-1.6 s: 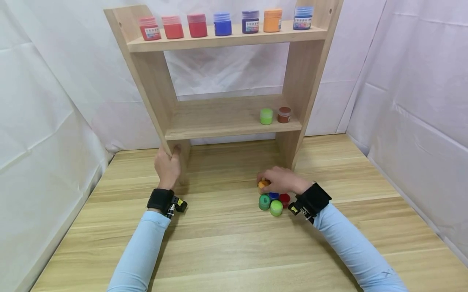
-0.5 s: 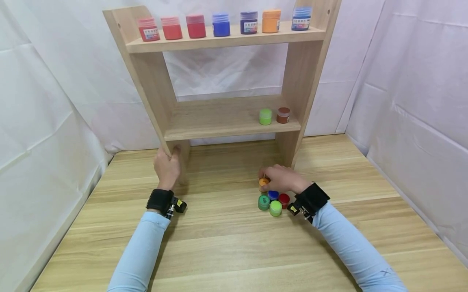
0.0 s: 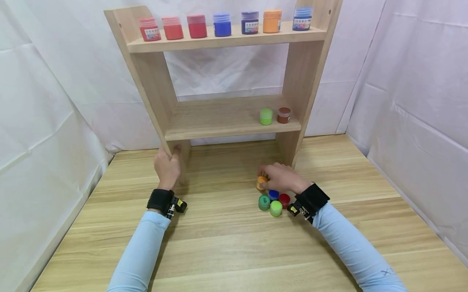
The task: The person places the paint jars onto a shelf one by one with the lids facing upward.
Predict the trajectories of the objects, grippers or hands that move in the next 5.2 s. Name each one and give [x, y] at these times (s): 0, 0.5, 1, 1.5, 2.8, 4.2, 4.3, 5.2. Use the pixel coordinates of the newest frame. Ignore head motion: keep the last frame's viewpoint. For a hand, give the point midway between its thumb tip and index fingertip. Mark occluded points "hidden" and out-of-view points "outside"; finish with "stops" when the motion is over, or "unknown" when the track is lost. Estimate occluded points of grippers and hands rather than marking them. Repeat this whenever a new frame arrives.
small orange paint jar: [262, 182] [261, 171] [261, 145] [254, 128] [250, 118] stops
right hand: [259, 183] [259, 172] [258, 144] [251, 126] [247, 115] [268, 188] [267, 189] [259, 198]

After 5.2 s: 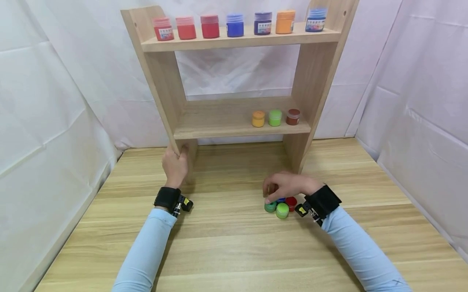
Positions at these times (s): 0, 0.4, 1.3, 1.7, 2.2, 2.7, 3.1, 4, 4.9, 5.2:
small dark green paint jar: [270, 206] [269, 205] [267, 197] [268, 194] [269, 190] [269, 186] [269, 187] [267, 185] [253, 160] [248, 137]
right hand: [266, 200] [264, 202] [264, 199] [265, 196] [266, 193] [267, 190] [267, 191] [263, 187] [250, 159] [245, 136]

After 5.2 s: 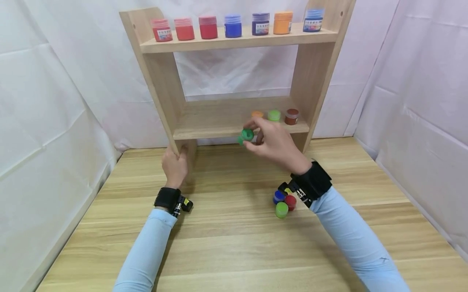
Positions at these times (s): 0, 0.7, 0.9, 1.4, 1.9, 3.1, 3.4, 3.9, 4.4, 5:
small dark green paint jar: [246, 137] [242, 124] [241, 123] [240, 120] stops
right hand: [244, 136] [239, 123] [239, 121] [239, 118] [241, 120] [277, 191] [276, 194] stops

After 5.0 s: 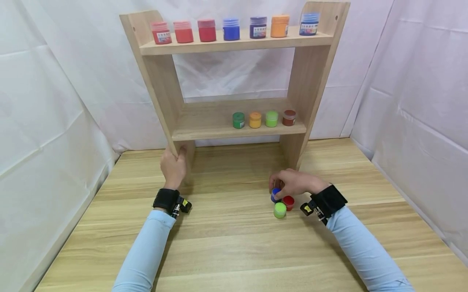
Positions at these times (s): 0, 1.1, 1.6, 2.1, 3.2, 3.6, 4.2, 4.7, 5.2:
small blue paint jar: [276, 194] [276, 190] [276, 189] [275, 190] [275, 189] [274, 189] [275, 188] [274, 187] [273, 185]
right hand: [274, 196] [274, 193] [273, 192] [273, 192] [272, 192] [272, 192] [272, 191] [272, 188] [271, 186]

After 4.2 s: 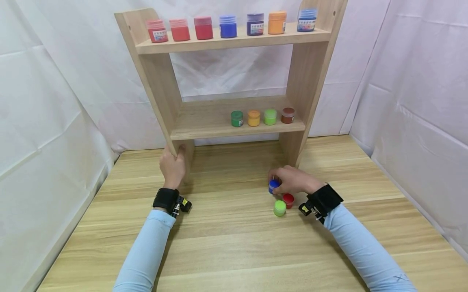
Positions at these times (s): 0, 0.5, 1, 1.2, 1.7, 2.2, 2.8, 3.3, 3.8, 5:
small blue paint jar: [274, 187] [273, 186] [272, 183] [272, 183] [268, 179] [257, 174] [230, 142] [224, 125] [220, 123] [220, 120]
right hand: [271, 189] [271, 186] [270, 184] [270, 183] [266, 180] [255, 175] [226, 142] [220, 123] stops

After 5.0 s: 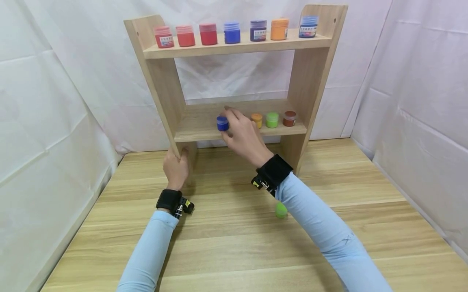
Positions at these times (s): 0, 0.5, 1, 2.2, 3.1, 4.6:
right hand: [222, 123] [240, 157] [262, 180] [279, 205] stops

